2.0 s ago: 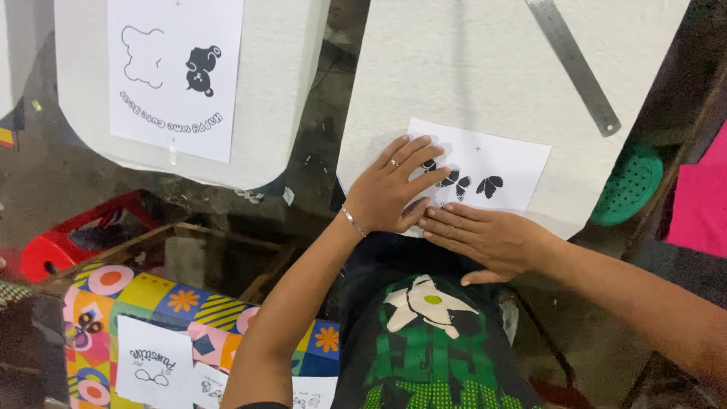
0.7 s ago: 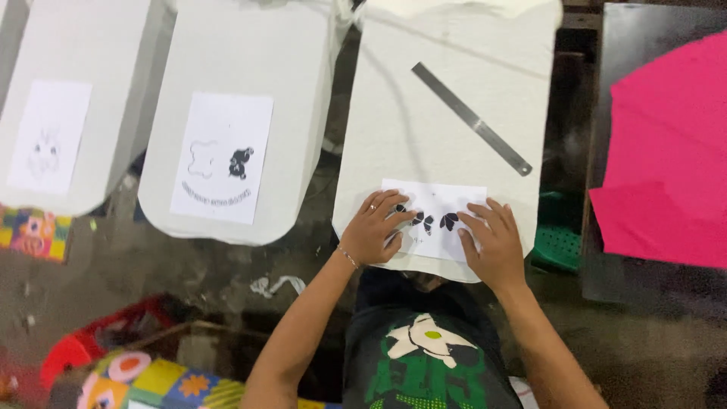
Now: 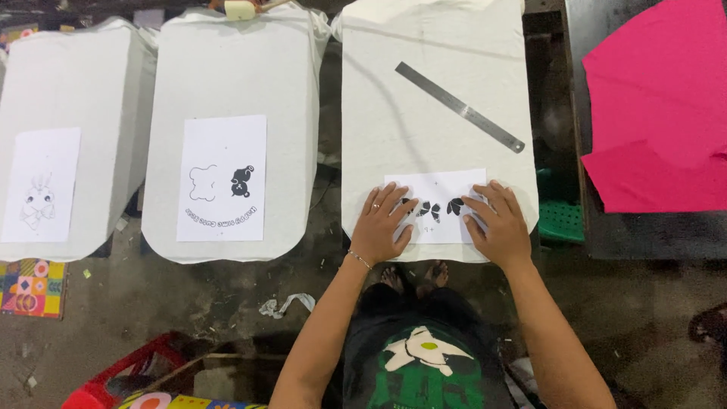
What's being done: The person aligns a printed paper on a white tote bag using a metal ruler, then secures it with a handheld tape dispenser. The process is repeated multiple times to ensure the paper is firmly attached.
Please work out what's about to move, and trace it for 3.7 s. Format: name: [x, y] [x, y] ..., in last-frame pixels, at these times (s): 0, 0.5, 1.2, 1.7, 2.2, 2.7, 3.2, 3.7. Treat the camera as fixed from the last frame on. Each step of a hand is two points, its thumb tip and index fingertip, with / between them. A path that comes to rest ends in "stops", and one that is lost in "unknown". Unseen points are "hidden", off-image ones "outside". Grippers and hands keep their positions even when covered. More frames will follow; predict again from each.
white paper with butterfly print: [435, 208] [437, 205] [437, 200] [434, 198] [429, 194] [430, 194] [425, 194] [419, 194]
right hand: [467, 215]/[463, 199] [466, 216]/[463, 200] [466, 214]/[464, 199] [465, 215]/[463, 199] [463, 214]/[462, 198] [463, 213]/[462, 198] [447, 279]/[418, 254] [457, 288]/[415, 253]

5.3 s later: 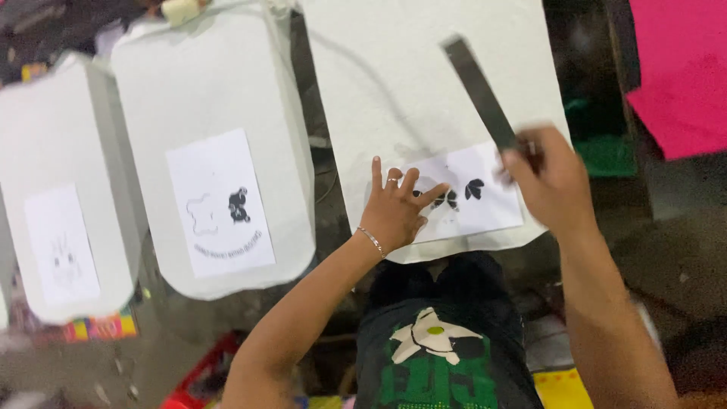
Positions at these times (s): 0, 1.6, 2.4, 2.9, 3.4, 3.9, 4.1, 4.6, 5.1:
metal ruler: [509, 143] hidden hidden [573, 117] [501, 44] [499, 144] [478, 260] [428, 305] [409, 310]
yellow tape dispenser: hidden hidden hidden [519, 152] [472, 89] [478, 74] [478, 74] [478, 74] hidden
right hand: [508, 158]/[509, 147] outside unknown

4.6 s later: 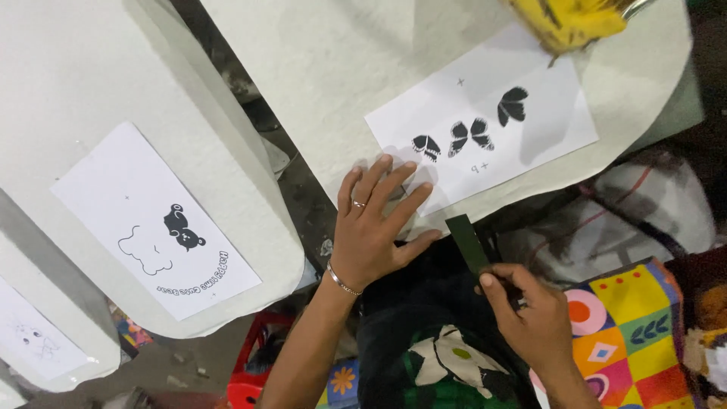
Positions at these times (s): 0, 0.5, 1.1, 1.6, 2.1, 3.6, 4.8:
metal ruler: [508, 307] [482, 314] [483, 311] [482, 313] [483, 310] [488, 306] [580, 305]
left hand: [443, 228]/[430, 185] [435, 226]/[431, 186] [435, 220]/[424, 210] [435, 220]/[425, 207] [433, 218]/[426, 204] [433, 221]/[425, 202] [526, 210]/[513, 182]
right hand: [485, 279]/[484, 277] [463, 282]/[462, 282] [462, 278]/[462, 280] [463, 277]/[462, 277] [463, 275]/[462, 275] [464, 273]/[463, 272] [563, 273]/[558, 271]

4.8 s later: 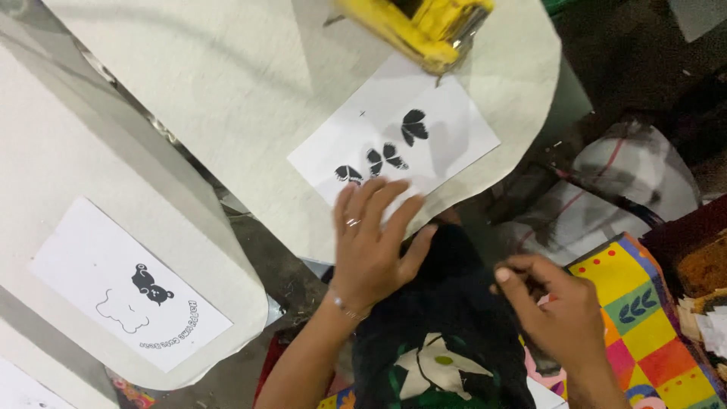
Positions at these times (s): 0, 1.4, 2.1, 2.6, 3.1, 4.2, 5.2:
metal ruler: [523, 301] [572, 252] [571, 252] [551, 207] [494, 167] [464, 224] [619, 53]
left hand: [438, 224]/[421, 200] [481, 172]/[483, 143] [478, 173]/[481, 143] [493, 192]/[480, 147] [491, 209]/[497, 201] [361, 296]/[372, 280] [489, 237]/[469, 232]
right hand: [502, 273]/[500, 271] [525, 220]/[523, 217] [523, 220]/[521, 219] [545, 196]/[545, 196] [495, 180]/[487, 183] [510, 191]/[486, 169] [630, 61]/[628, 31]

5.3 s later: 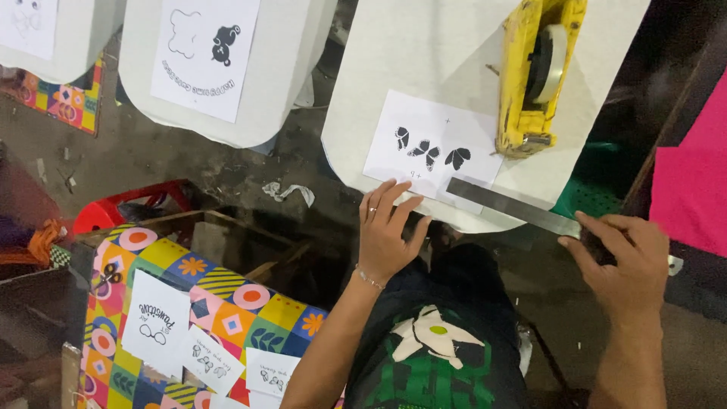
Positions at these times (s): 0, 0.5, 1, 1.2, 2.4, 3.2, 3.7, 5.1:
metal ruler: [565, 226] [545, 227] [542, 225] [540, 224] [597, 251] [590, 241] [587, 242] [602, 239]
left hand: [429, 215]/[422, 201] [428, 210]/[422, 195] [427, 209]/[420, 193] [427, 209]/[420, 192] [483, 235]/[478, 215] [489, 235]/[477, 212] [491, 234]/[485, 214] [494, 233]/[479, 211]
right hand: [563, 236]/[580, 219] [545, 237]/[562, 223] [545, 234]/[559, 223] [544, 234]/[557, 224] [604, 259]/[603, 244] [586, 242]/[594, 234] [578, 238]/[572, 236] [586, 232]/[575, 231]

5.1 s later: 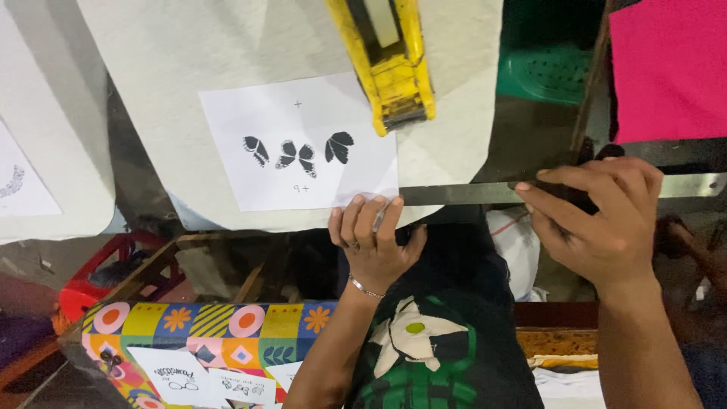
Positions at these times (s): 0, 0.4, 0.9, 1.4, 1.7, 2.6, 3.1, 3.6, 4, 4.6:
metal ruler: [557, 191] [556, 189] [560, 189] [570, 207] [391, 298] [81, 220] [118, 206] stops
left hand: [426, 220]/[397, 204] [425, 219]/[399, 205] [422, 216]/[398, 205] [418, 227]/[390, 221] [358, 332]/[363, 292] [114, 231]/[121, 201] [148, 215]/[140, 190] [154, 214]/[141, 187] [145, 210]/[139, 191] [144, 210]/[138, 192]
right hand: [534, 183]/[519, 191] [532, 180]/[524, 191] [535, 179]/[524, 188] [544, 206]/[540, 201] [391, 306]/[394, 282] [232, 199]/[239, 187] [248, 175]/[255, 169] [214, 196]/[249, 167] stops

